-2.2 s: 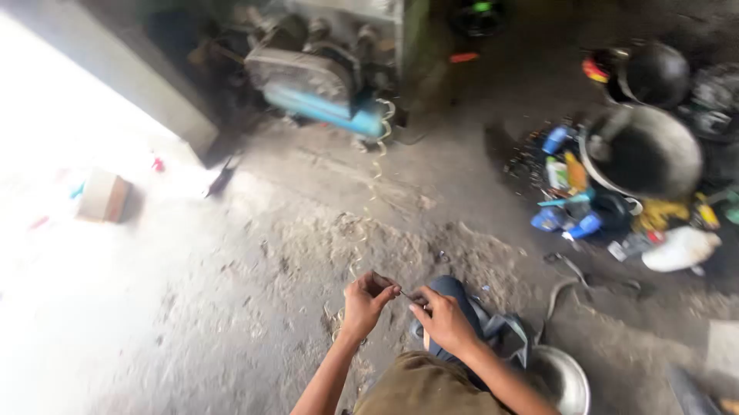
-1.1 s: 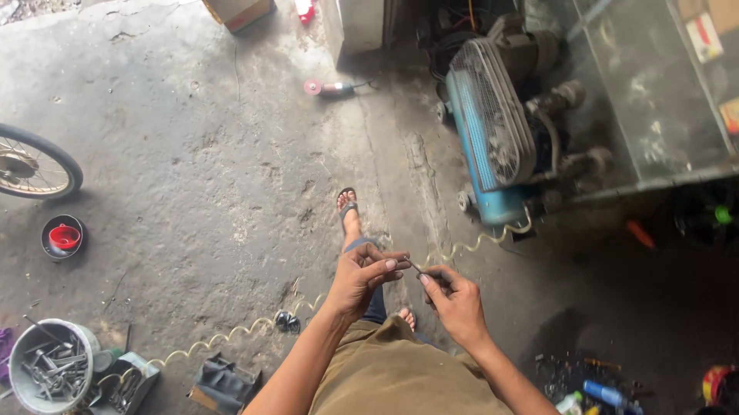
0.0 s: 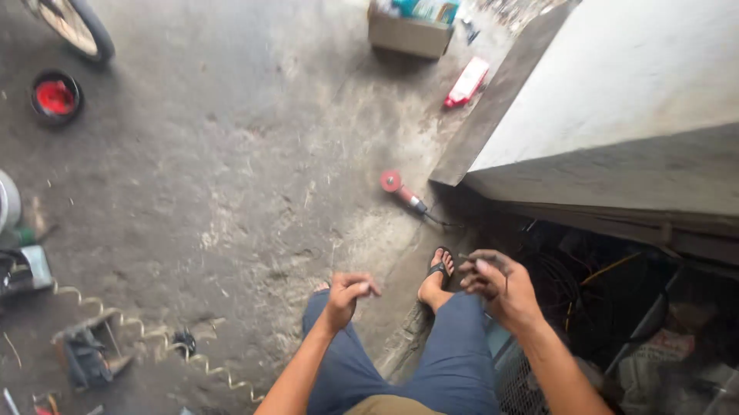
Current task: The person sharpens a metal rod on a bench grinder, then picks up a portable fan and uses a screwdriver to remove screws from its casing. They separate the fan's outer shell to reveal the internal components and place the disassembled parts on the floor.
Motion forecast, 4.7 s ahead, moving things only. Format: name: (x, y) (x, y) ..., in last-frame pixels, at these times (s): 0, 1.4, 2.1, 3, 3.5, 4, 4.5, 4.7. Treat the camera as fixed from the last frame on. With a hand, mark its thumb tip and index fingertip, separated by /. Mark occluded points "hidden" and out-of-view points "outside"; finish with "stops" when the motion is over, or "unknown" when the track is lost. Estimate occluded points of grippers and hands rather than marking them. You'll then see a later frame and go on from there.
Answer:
thin bent metal rod: (485, 264) (438, 140) (434, 146) (434, 141) (443, 145) (439, 154) stops
left hand: (369, 286)/(379, 290) (463, 184)/(462, 190) (457, 174)/(453, 185) (459, 180)/(458, 185) (459, 174)/(453, 182) (456, 174)/(456, 182) (460, 181)/(458, 187) (461, 184)/(459, 189)
right hand: (481, 262)/(472, 255) (435, 141)/(433, 144) (431, 147)/(427, 147) (431, 143)/(429, 143) (436, 150)/(434, 151) (438, 158)/(429, 158) (441, 153)/(438, 153) (439, 153)/(433, 142)

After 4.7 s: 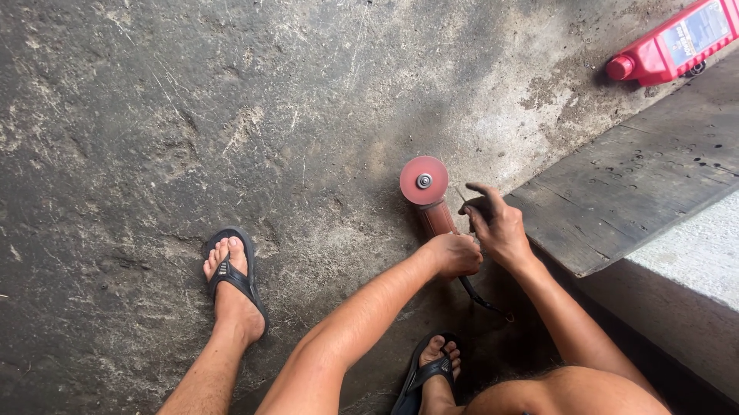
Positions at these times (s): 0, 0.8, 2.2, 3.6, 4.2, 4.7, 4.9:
right hand: (467, 208)/(467, 184) (466, 202)/(463, 199) (471, 203)/(466, 204) (475, 205)/(472, 203) stops

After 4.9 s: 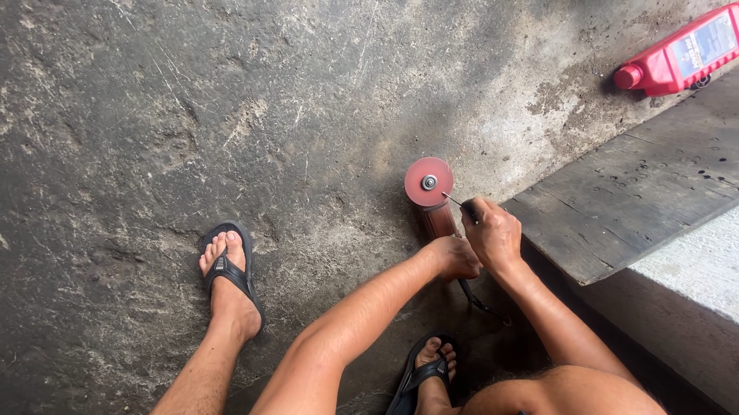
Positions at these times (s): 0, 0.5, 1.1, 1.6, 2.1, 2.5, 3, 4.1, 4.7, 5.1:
thin bent metal rod: (457, 203) (460, 198) (456, 199) (453, 200) (442, 207) (390, 271) (346, 273) (341, 266) stops
left hand: (465, 260)/(459, 269) (465, 262)/(461, 268) (462, 259)/(458, 268) (467, 266)/(464, 272) (421, 274)/(428, 285) (298, 297)/(319, 281) (294, 259)/(301, 266) (301, 257)/(308, 254) stops
right hand: (463, 214)/(468, 211) (468, 208)/(471, 212) (463, 208)/(466, 212) (460, 208)/(464, 213) (445, 215)/(445, 213) (387, 261)/(384, 268) (354, 278)/(356, 282) (356, 267)/(362, 276) (351, 265)/(354, 273) (349, 266)/(353, 273)

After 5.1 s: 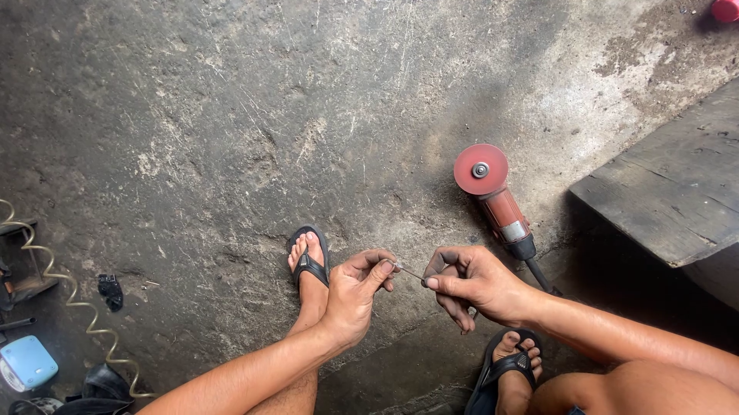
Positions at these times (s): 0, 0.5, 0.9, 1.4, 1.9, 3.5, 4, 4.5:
thin bent metal rod: (420, 278) (414, 278) (413, 281) (415, 283) (452, 307) hidden (72, 235) outside
left hand: (390, 267)/(394, 261) (392, 273)/(396, 267) (392, 276)/(396, 270) (392, 277)/(398, 271) (395, 284)/(401, 282) outside outside outside
right hand: (431, 284)/(435, 291) (428, 282)/(433, 285) (426, 291)/(436, 296) (434, 305)/(435, 296) (466, 327)/(453, 305) unknown

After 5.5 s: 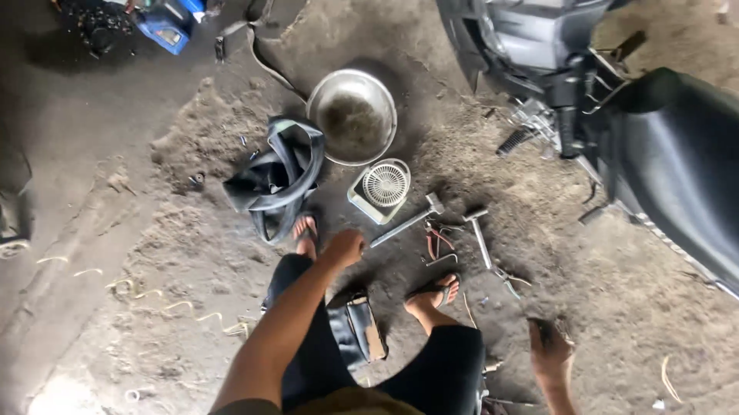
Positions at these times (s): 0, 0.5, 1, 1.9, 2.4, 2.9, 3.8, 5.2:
thin bent metal rod: (530, 317) (434, 230) (447, 215) (485, 172) (491, 183) (495, 185) (493, 186) (479, 189)
blue and white portable fan: (380, 190) (380, 190) (405, 167) (474, 255) (483, 282) stops
left hand: (358, 248)/(361, 247) (377, 201)/(378, 203) (386, 196)/(402, 195) (433, 202)/(428, 182) (443, 208)/(439, 184) (446, 207)/(445, 181) (441, 196)/(438, 175) (423, 173)/(443, 176)
right hand: (533, 325)/(533, 319) (441, 234)/(440, 231) (482, 231)/(481, 227) (484, 183)/(475, 200) (470, 184)/(484, 192) (472, 187)/(492, 193) (471, 181)/(488, 194) (459, 192)/(475, 199)

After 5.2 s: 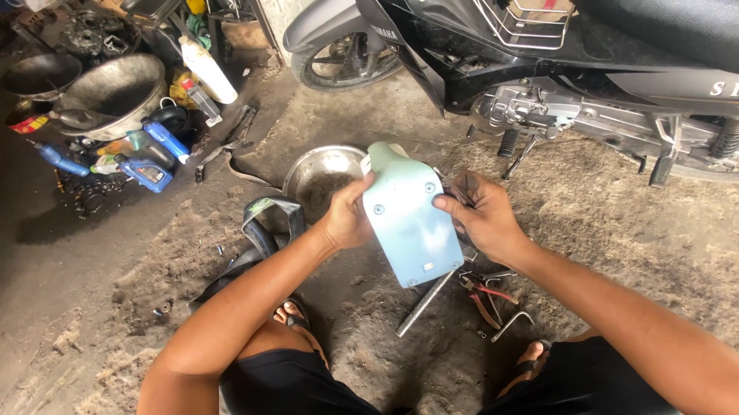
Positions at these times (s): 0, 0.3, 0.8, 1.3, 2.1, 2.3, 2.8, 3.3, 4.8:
thin bent metal rod: (457, 190) (440, 191) (422, 190) (417, 198) (405, 187) (401, 175) (374, 165) (440, 173) (426, 203)
blue and white portable fan: (411, 216) (412, 214) (386, 198) (381, 195) (372, 210) (372, 206) (366, 204) (373, 193) (359, 184)
left hand: (371, 172)/(402, 178) (378, 171)/(407, 175) (390, 183)/(421, 187) (392, 177)/(410, 187) (378, 168)/(388, 182) (370, 162)/(388, 171) (378, 209)/(376, 181) (354, 194)/(365, 151) (384, 233)/(386, 200)
right hand: (434, 199)/(459, 205) (428, 197)/(454, 208) (388, 237)/(429, 208) (398, 231)/(429, 217) (391, 227)/(414, 212) (393, 222)/(414, 201) (389, 218)/(402, 190) (425, 180)/(432, 186) (435, 204)/(426, 205)

